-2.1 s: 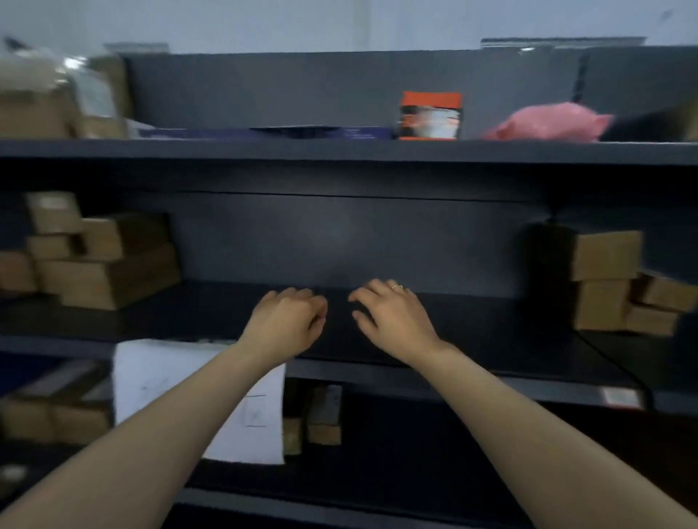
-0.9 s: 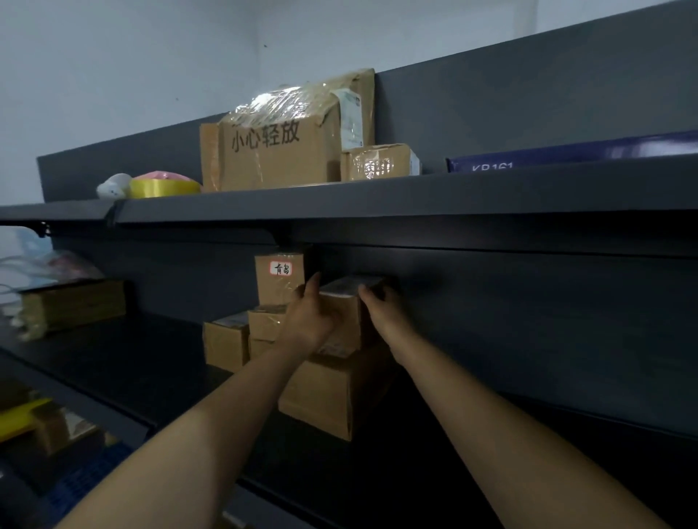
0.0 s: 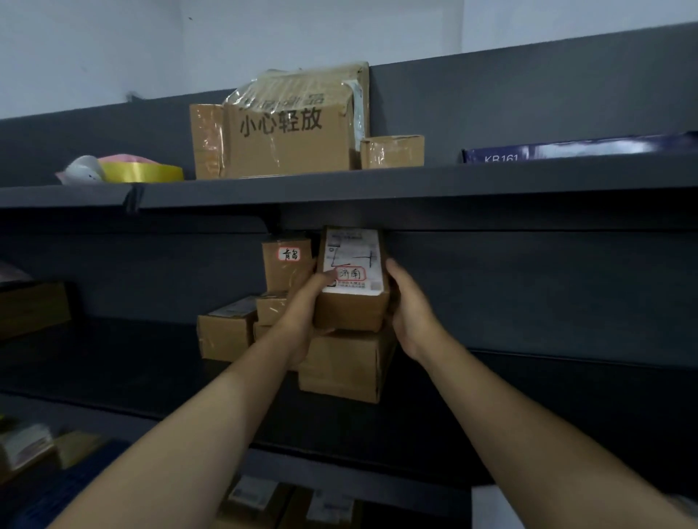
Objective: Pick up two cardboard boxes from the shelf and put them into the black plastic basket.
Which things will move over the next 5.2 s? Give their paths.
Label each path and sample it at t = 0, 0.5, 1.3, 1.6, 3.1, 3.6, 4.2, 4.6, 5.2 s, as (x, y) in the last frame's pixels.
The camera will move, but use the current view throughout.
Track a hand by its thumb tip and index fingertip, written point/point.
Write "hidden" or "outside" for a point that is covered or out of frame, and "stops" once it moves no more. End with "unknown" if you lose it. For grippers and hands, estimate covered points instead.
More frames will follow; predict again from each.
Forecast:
small cardboard box with white label: (352, 278) (300, 305) (362, 310) (426, 320) hidden hidden hidden hidden hidden
large cardboard box marked 1-6: (346, 362) (368, 355) (420, 353) (478, 361) hidden hidden hidden hidden hidden
left hand: (336, 271)/(337, 267) (286, 298)/(290, 297) (326, 309)/(337, 309) (384, 315)/(404, 315) unknown
right hand: (381, 264)/(365, 263) (377, 328)/(377, 333) (438, 326)/(432, 341) (505, 334)/(497, 340) unknown

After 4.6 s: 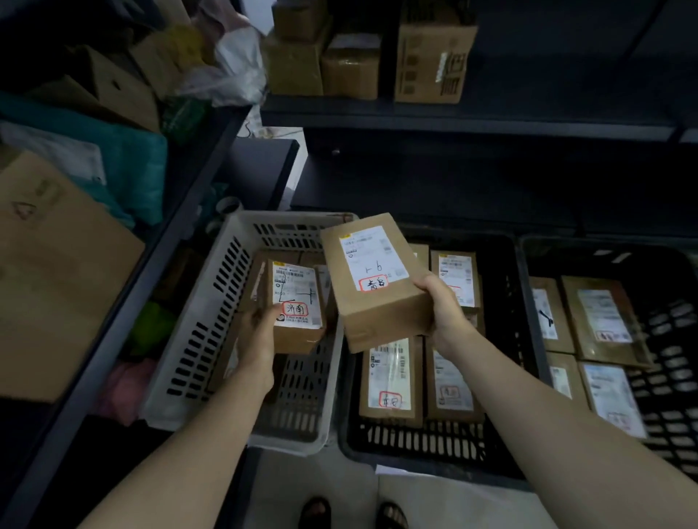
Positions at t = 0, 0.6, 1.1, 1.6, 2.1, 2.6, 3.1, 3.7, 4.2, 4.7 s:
small cardboard box with white label: (294, 305) (261, 305) (295, 353) (298, 346) (315, 348) (306, 338) stops
large cardboard box marked 1-6: (376, 281) (299, 226) (301, 224) (301, 227) (301, 229) (300, 230) (331, 229) (476, 340) (471, 387) (458, 377)
left hand: (283, 305)/(277, 307) (252, 306)/(249, 311) (280, 350)/(285, 352) (299, 361)/(289, 347) (315, 374)/(312, 333) (298, 356)/(318, 326) (301, 295)/(307, 292) (470, 364)/(448, 319) (447, 396)/(440, 394) (441, 392)/(446, 374)
right hand: (411, 280)/(404, 277) (308, 231)/(328, 224) (308, 246)/(319, 237) (309, 254)/(324, 241) (309, 257)/(323, 241) (308, 258)/(327, 244) (345, 249)/(356, 244) (497, 357)/(497, 348) (491, 411)/(490, 404) (469, 389)/(478, 397)

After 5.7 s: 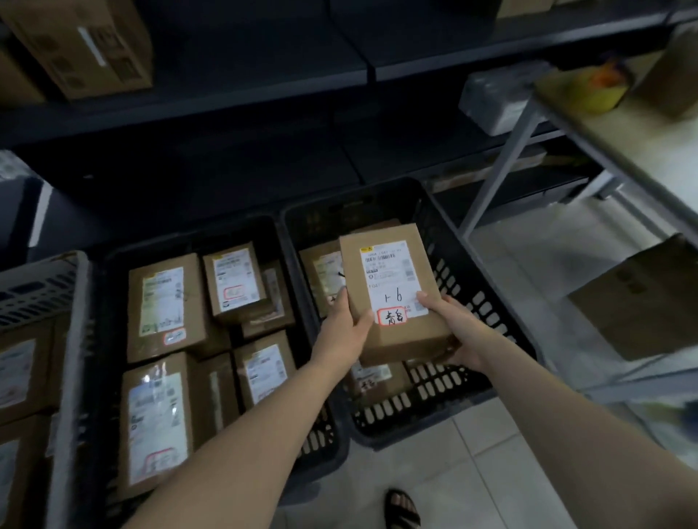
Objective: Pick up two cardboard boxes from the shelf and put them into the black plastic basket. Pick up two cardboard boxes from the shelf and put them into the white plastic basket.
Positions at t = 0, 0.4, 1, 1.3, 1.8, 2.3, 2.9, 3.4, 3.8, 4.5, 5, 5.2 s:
large cardboard box marked 1-6: (393, 292) (335, 257) stops
left hand: (371, 305)/(353, 279) (335, 300)/(328, 282) (270, 339)/(269, 313) outside unknown
right hand: (414, 295)/(419, 298) (363, 276)/(372, 262) (317, 299)/(312, 278) outside unknown

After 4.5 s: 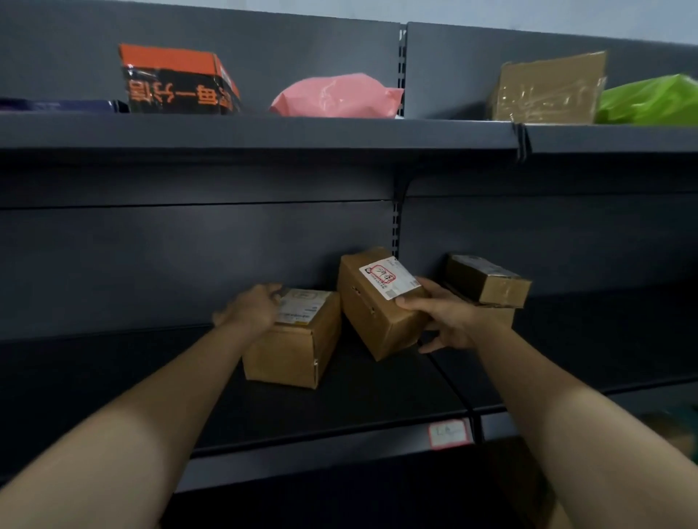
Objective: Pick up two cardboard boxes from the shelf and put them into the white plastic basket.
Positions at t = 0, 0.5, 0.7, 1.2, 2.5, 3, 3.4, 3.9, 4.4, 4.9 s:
cardboard box with long yellowish label: (292, 336) (295, 331) (262, 332) (271, 339) outside outside outside outside outside outside
cardboard box with small square label: (382, 302) (385, 307) (366, 313) (353, 320) outside outside outside outside outside outside
left hand: (285, 287)/(282, 282) (284, 322)/(323, 309) (257, 309)/(263, 316) (267, 309)/(272, 306) outside outside outside outside outside outside
right hand: (392, 308)/(406, 283) (393, 293)/(407, 274) (346, 286)/(374, 277) (367, 323)/(361, 284) outside outside outside outside outside outside

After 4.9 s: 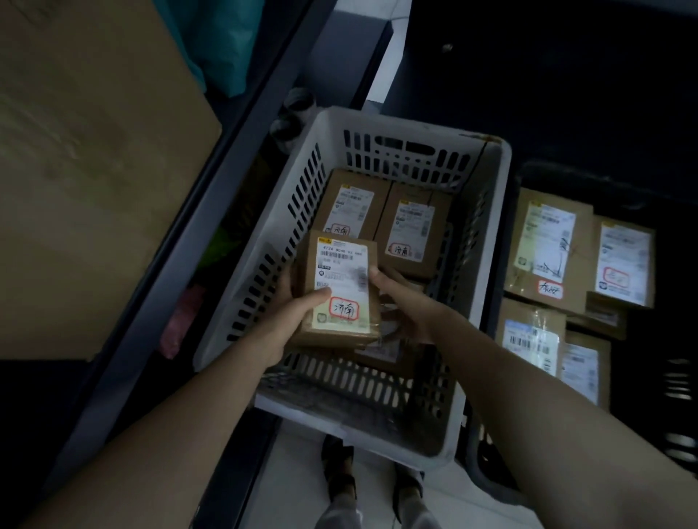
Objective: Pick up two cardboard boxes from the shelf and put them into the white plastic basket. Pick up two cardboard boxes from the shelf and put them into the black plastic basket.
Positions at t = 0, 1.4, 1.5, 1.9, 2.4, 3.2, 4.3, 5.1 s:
cardboard box with long yellowish label: (340, 289) (370, 322) (372, 291) (341, 257) (340, 230) (336, 191) stops
left hand: (332, 293)/(309, 258) (323, 269)/(334, 276) (323, 266)/(317, 257) (314, 279)/(316, 258) (310, 263)/(297, 239) (320, 253)/(322, 242) unknown
right hand: (358, 270)/(371, 270) (369, 316)/(374, 265) (372, 286)/(392, 247) (341, 249)/(372, 240) (349, 229)/(363, 223) (358, 230)/(363, 216) unknown

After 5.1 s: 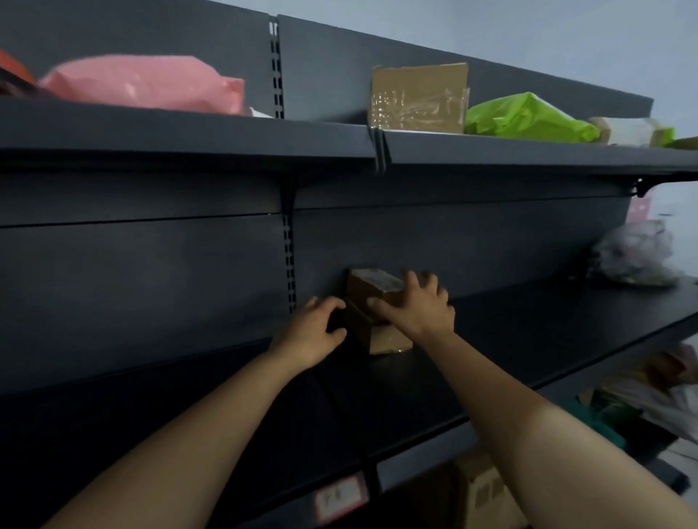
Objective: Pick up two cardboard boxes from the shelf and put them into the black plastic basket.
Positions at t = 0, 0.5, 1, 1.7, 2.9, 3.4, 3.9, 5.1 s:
small flat cardboard box marked 1-7: (377, 290) (337, 285) (301, 321) (415, 391) hidden hidden hidden hidden
small flat cardboard box with label: (380, 332) (380, 332) (358, 319) (509, 354) hidden hidden hidden hidden
left hand: (346, 324)/(346, 301) (344, 281)/(330, 270) (295, 327)/(286, 314) (404, 382)/(390, 356) unknown
right hand: (370, 301)/(403, 269) (347, 306)/(353, 277) (354, 349)/(377, 309) (490, 397)/(573, 348) unknown

